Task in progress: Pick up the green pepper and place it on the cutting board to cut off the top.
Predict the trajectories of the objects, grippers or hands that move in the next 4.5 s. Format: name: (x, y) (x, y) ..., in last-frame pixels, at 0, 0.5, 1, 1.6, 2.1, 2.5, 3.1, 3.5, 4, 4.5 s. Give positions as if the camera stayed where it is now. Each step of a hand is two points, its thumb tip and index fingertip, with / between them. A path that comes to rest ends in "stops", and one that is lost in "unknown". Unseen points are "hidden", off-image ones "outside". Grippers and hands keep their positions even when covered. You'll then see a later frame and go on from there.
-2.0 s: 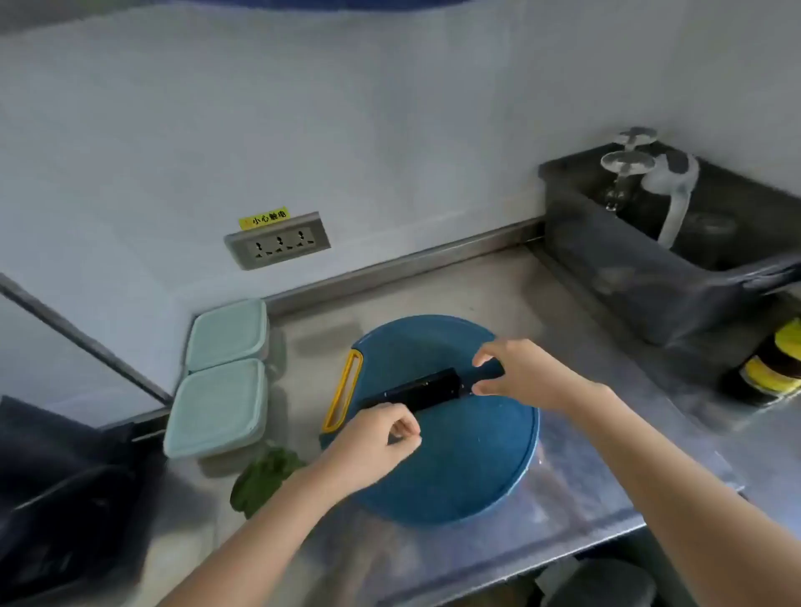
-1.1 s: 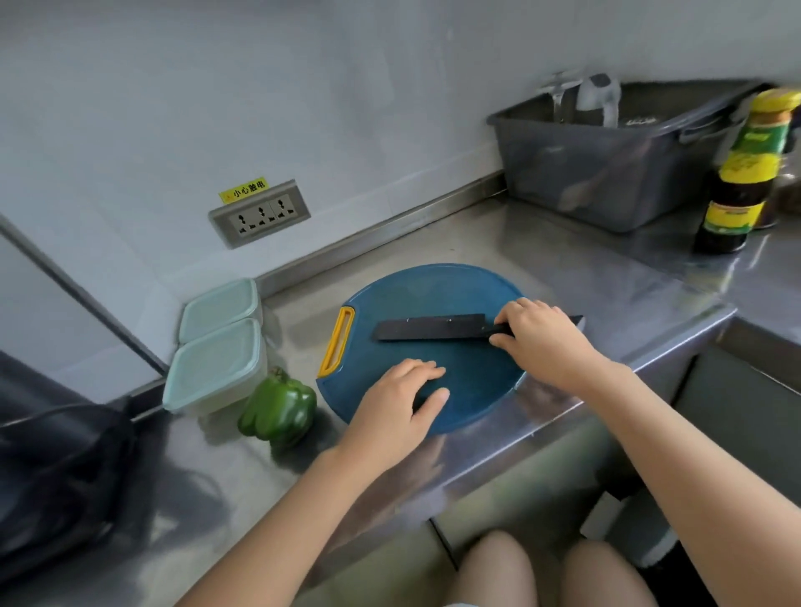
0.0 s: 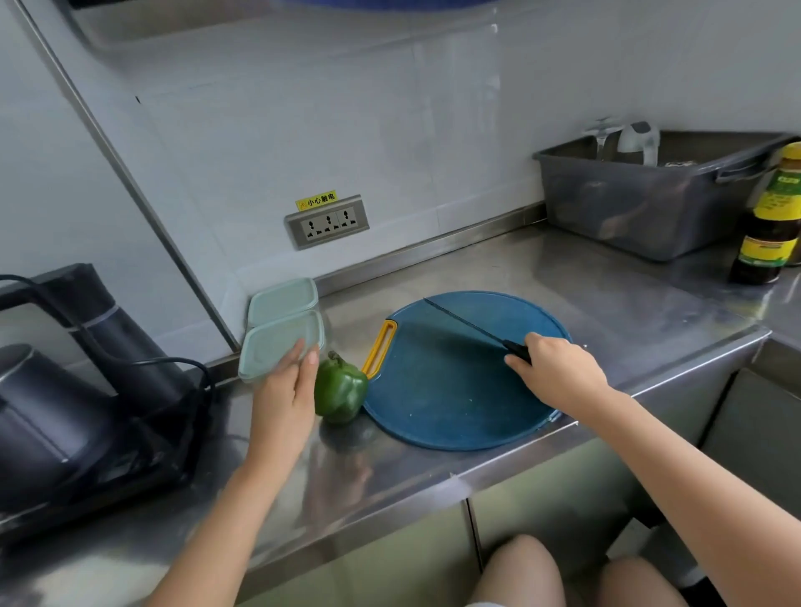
black kitchen knife: (488, 335) (487, 337) (471, 343) (459, 356) (448, 338) (450, 337) (458, 340) (460, 348) (470, 328) (450, 307)
green bell pepper: (339, 389) (341, 375) (427, 366) (431, 372) (437, 366) (438, 366) (445, 364) (432, 368) (422, 374) (427, 375)
left hand: (309, 355)/(313, 341) (371, 393)/(335, 344) (455, 394)/(412, 332) (465, 407)/(416, 348) (462, 385)/(424, 345) (463, 384)/(428, 339) (468, 378)/(434, 329) (459, 384)/(418, 335) (447, 397)/(419, 339) (457, 402)/(420, 340)
right hand: (507, 350)/(532, 360) (501, 351)/(531, 365) (491, 366)/(532, 397) (471, 371)/(512, 396) (451, 349)/(480, 373) (456, 349)/(483, 372) (461, 349)/(480, 376) (456, 342)/(489, 385) (470, 328)/(501, 364) (441, 356)/(461, 344)

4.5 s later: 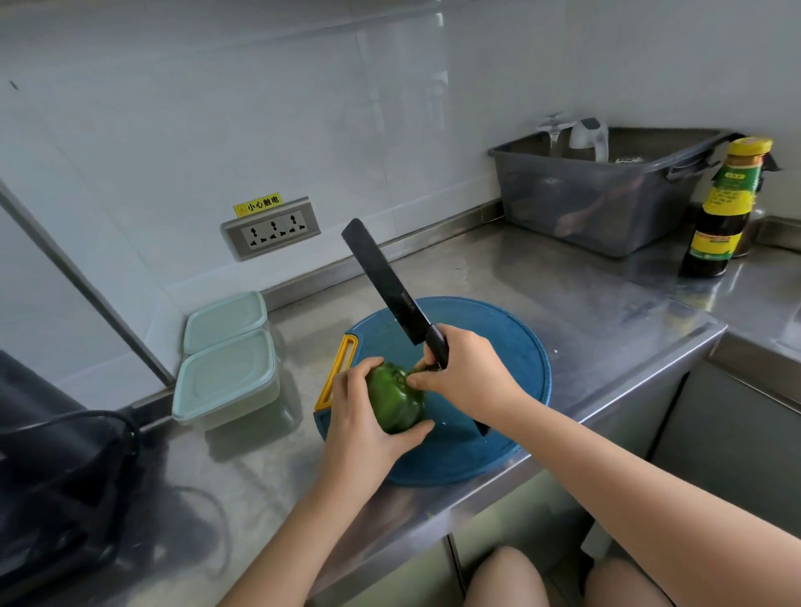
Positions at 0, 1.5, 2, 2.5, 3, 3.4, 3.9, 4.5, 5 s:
black kitchen knife: (416, 323) (449, 322) (468, 356) (456, 386) (470, 394) (467, 388) (463, 383) (479, 360) (488, 365)
green bell pepper: (394, 398) (380, 392) (371, 367) (367, 364) (384, 368) (385, 364) (388, 356) (396, 342) (396, 346)
green pepper stem: (417, 372) (453, 336) stops
left hand: (429, 428)/(385, 361) (406, 440)/(382, 350) (404, 407)/(371, 338) (398, 397)/(371, 342) (409, 399)/(380, 343) (410, 393)/(379, 342) (414, 382)/(384, 338) (422, 358)/(404, 316) (420, 369)/(400, 318)
right hand: (409, 378)/(430, 365) (457, 327)/(502, 344) (487, 376)/(476, 351) (511, 418)/(490, 399) (487, 403)/(501, 400) (487, 397)/(503, 399) (516, 397)/(502, 394) (478, 363)/(507, 367) (476, 364)/(508, 376)

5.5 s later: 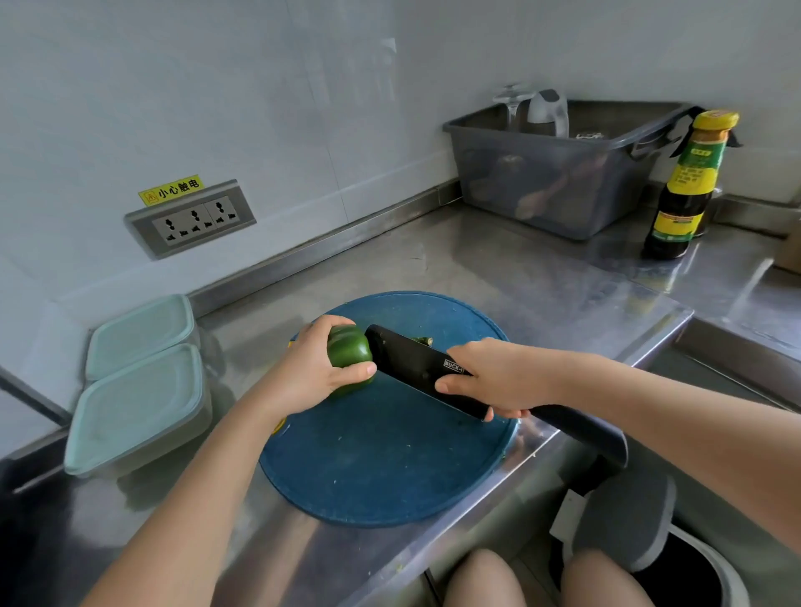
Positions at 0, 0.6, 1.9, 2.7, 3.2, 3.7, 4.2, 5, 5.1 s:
black kitchen knife: (451, 375) (433, 378) (438, 386) (427, 355) (413, 352) (409, 359) (417, 364) (411, 369) (411, 369)
green bell pepper: (348, 353) (338, 359) (338, 357) (332, 338) (327, 334) (326, 344) (332, 348) (338, 347) (338, 345)
left hand: (373, 365)/(354, 324) (359, 366)/(364, 332) (364, 368)/(361, 322) (353, 359)/(355, 320) (348, 350)/(354, 321) (343, 379)/(330, 320) (344, 382)/(338, 341) (357, 377)/(323, 337) (358, 376)/(322, 336)
right hand: (436, 380)/(469, 384) (431, 385)/(460, 383) (434, 386)/(465, 398) (430, 362)/(450, 368) (418, 362)/(437, 359) (417, 365)/(434, 362) (422, 372)/(443, 365) (419, 379)/(439, 379) (424, 379)/(439, 378)

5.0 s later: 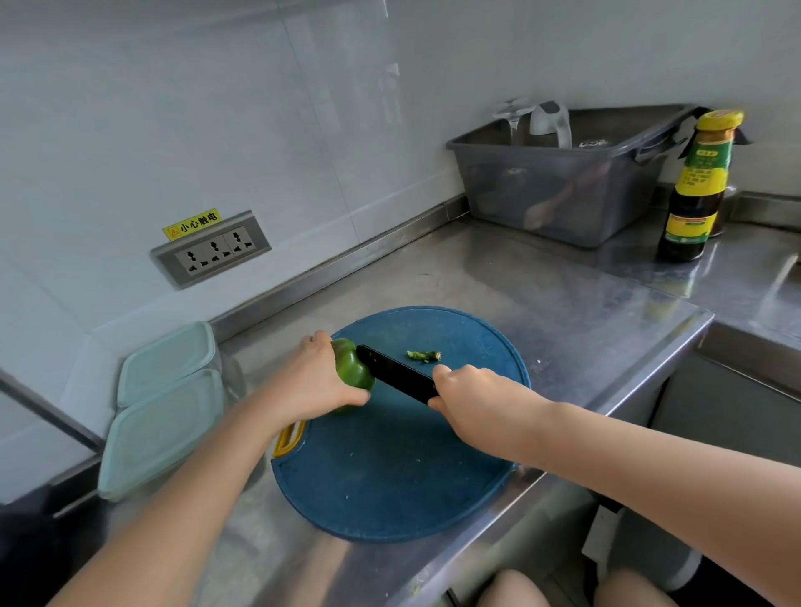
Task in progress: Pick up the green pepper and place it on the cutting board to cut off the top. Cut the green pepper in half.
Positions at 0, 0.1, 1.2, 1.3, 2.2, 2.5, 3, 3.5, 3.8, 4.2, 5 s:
black kitchen knife: (419, 387) (418, 386) (416, 387) (421, 377) (446, 334) (462, 291) (437, 301) (456, 312) stops
green bell pepper: (350, 367) (350, 365) (358, 371) (365, 372) (321, 403) (308, 363) (330, 366) (347, 370) stops
green pepper stem: (423, 355) (423, 355) (423, 355) (423, 355) (423, 355) (423, 355) (423, 355) (423, 355) (428, 368) (579, 367) hidden
left hand: (370, 396)/(336, 357) (371, 395)/(335, 356) (381, 392)/(321, 354) (389, 392)/(338, 354) (341, 450)/(331, 367) (341, 374)/(297, 340) (358, 386)/(317, 342) (367, 405)/(327, 337) (351, 374)/(313, 328) (534, 460)/(537, 400) (642, 491)/(638, 452)
right hand: (430, 395)/(450, 395) (435, 395)/(450, 394) (449, 401)/(451, 399) (451, 396)/(449, 393) (450, 338)/(482, 343) (469, 290)/(489, 287) (447, 309)/(447, 301) (391, 349)/(378, 335) (435, 366)/(421, 363) (559, 375)/(536, 363) outside/(798, 507)

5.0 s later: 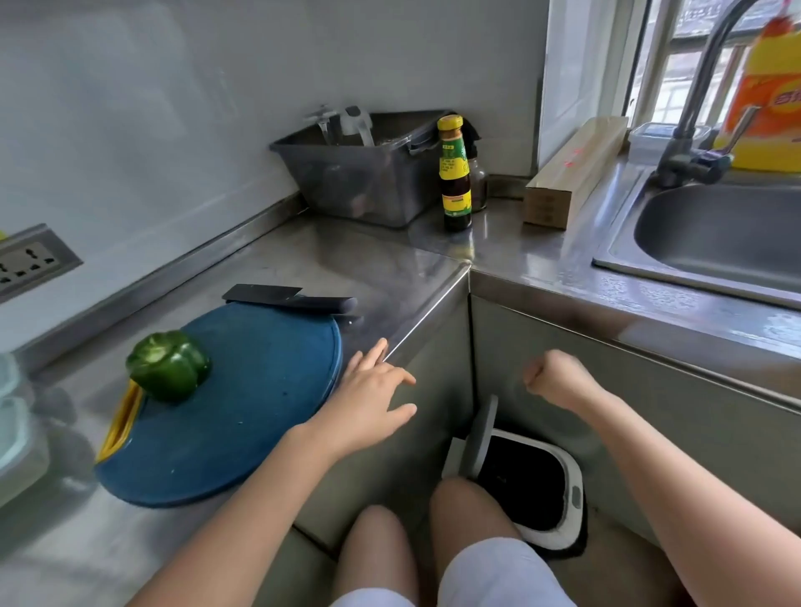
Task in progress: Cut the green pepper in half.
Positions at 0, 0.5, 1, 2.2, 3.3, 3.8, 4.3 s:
black kitchen knife: (290, 298) (290, 298) (297, 292) (229, 349) stops
green bell pepper: (169, 365) (169, 365) (176, 364) (187, 369) stops
left hand: (416, 398)/(418, 373) (255, 324)/(256, 317) (209, 377)/(167, 351) (211, 373)/(165, 357) (205, 366)/(167, 361) (206, 366)/(166, 360) (203, 366)/(160, 362)
right hand: (535, 383)/(530, 387) (329, 298)/(326, 280) (312, 301)/(300, 290) (210, 369)/(239, 368) (221, 375)/(245, 373) (222, 380)/(246, 378) (219, 378)/(240, 373)

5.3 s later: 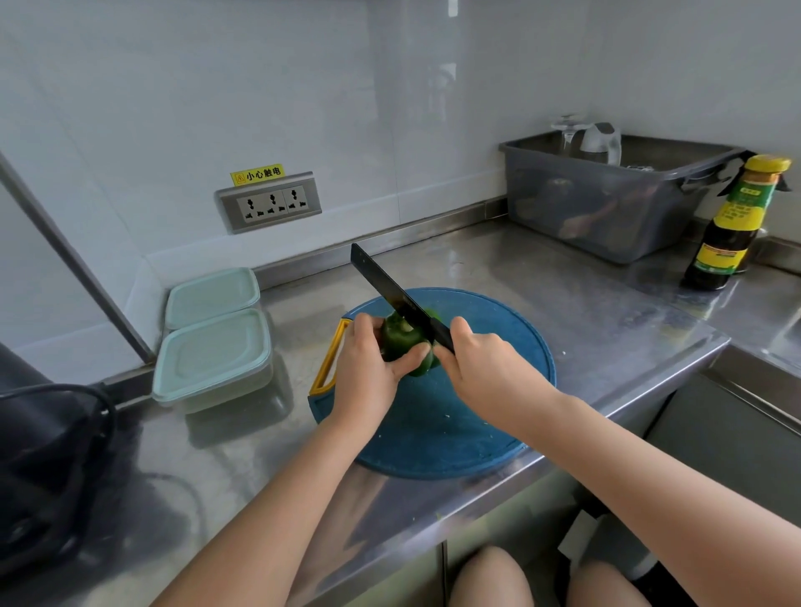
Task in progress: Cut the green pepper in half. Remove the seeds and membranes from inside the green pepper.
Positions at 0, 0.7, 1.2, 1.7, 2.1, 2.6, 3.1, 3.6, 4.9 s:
black kitchen knife: (422, 319) (444, 346) (439, 344) (417, 330) (417, 327) (404, 331) (409, 335) (508, 251) (646, 332)
green bell pepper: (408, 339) (411, 339) (409, 338) (399, 325) (395, 318) (384, 313) (372, 338) (387, 339) (647, 417)
left hand: (423, 341)/(384, 325) (427, 346)/(389, 323) (421, 340)/(386, 323) (389, 304)/(374, 317) (408, 345)/(387, 299) (395, 322)/(380, 312) (376, 367)/(359, 326) (397, 368)/(373, 332) (630, 470)/(632, 377)
right hand: (433, 345)/(458, 351) (460, 379)/(485, 386) (456, 377)/(478, 381) (428, 358)/(447, 367) (424, 351)/(440, 360) (415, 362)/(426, 363) (420, 349)/(427, 363) (523, 266)/(543, 284) (668, 407)/(651, 348)

